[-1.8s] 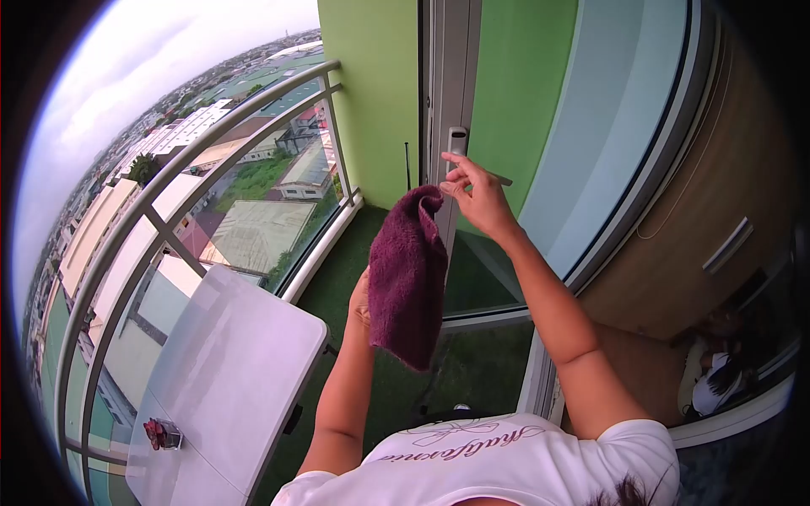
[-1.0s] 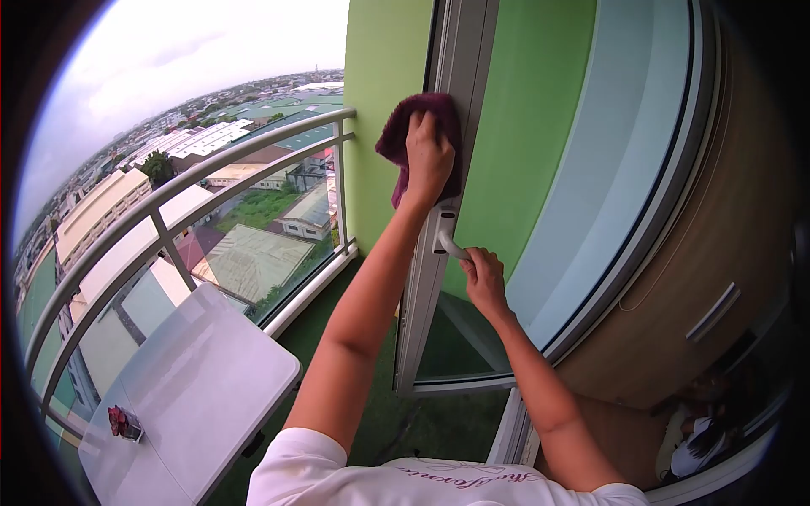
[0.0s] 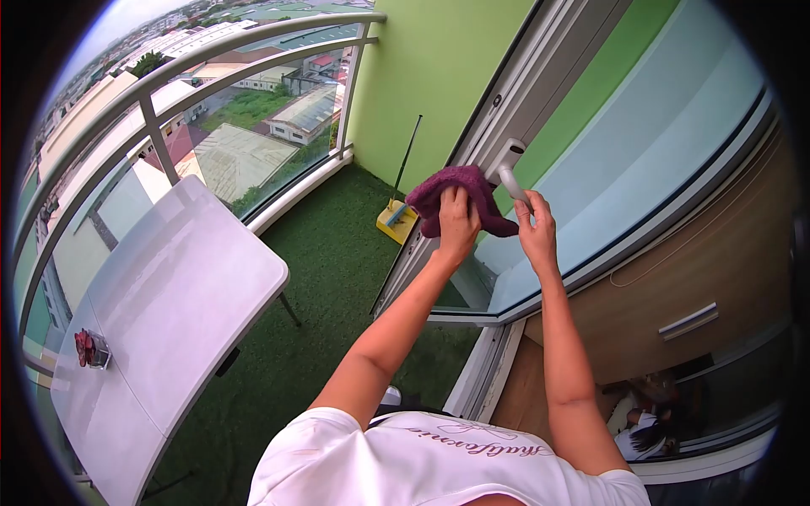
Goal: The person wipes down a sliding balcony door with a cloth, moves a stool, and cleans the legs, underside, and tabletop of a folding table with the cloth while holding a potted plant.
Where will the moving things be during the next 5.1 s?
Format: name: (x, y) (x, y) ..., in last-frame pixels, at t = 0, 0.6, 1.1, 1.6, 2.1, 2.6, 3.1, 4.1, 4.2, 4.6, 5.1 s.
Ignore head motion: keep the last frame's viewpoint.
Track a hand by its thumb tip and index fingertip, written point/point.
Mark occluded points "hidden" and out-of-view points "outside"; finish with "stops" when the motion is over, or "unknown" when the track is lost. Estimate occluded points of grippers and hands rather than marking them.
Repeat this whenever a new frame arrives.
purple cloth: (456, 197) (505, 101) hidden hidden hidden hidden hidden (446, 239) (453, 225) (422, 270) (430, 244)
left hand: (473, 197)/(469, 184) (534, 117)/(533, 119) unknown
right hand: (518, 196)/(521, 190) (530, 214)/(533, 207) (540, 250)/(542, 238) stops

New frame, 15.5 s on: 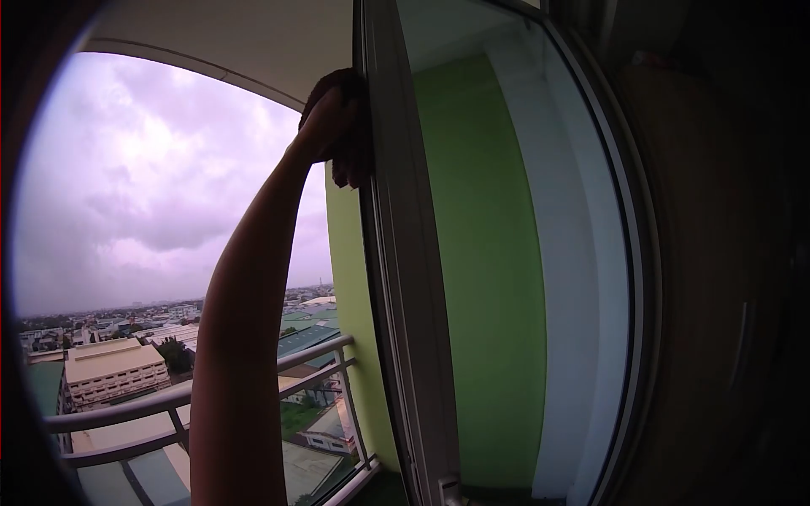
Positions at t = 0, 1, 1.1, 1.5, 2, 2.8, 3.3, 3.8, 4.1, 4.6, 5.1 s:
purple cloth: (342, 124) (354, 402) (367, 436) (388, 492) outside outside outside hidden hidden hidden hidden
left hand: (354, 99)/(349, 88) (375, 373)/(380, 357) (380, 411)/(391, 404) (400, 493)/(405, 475) outside/(407, 504) outside outside outside unknown
right hand: outside/(457, 505) outside outside outside (442, 490)/(454, 501) (425, 459)/(435, 470) outside unknown

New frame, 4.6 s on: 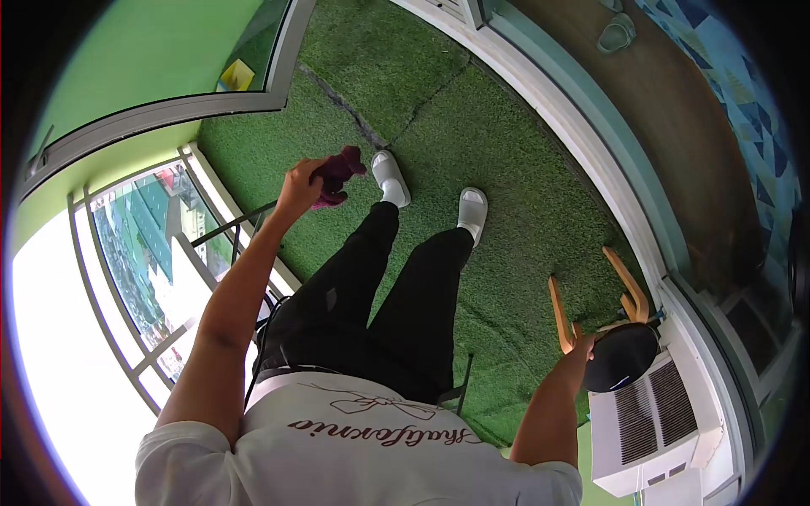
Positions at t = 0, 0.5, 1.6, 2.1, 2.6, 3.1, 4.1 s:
purple cloth: (335, 175) (306, 196) (208, 234) (197, 248) (172, 260) (168, 243) (173, 229)
black round stool with wooden legs: (619, 355) (621, 326) (281, 152) (301, 143) stops
left hand: (318, 174)/(325, 156) (288, 196)/(294, 176) (203, 239)/(206, 237) (195, 251)/(195, 248) (166, 260)/(165, 258) (171, 250)/(168, 249) (169, 232)/(176, 229)
right hand: (583, 365)/(573, 355) (605, 336)/(600, 330) (300, 150)/(307, 144) (271, 142)/(284, 140) (117, 101)/(127, 94) unknown

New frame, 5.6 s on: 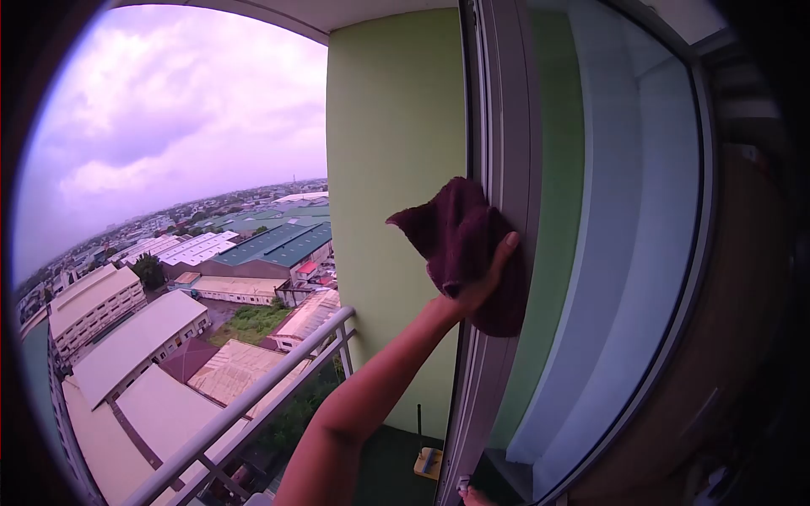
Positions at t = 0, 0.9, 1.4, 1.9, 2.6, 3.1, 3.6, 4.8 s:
purple cloth: (463, 250) (474, 294) (481, 328) (526, 341) (596, 359) (555, 81) (542, 41) outside

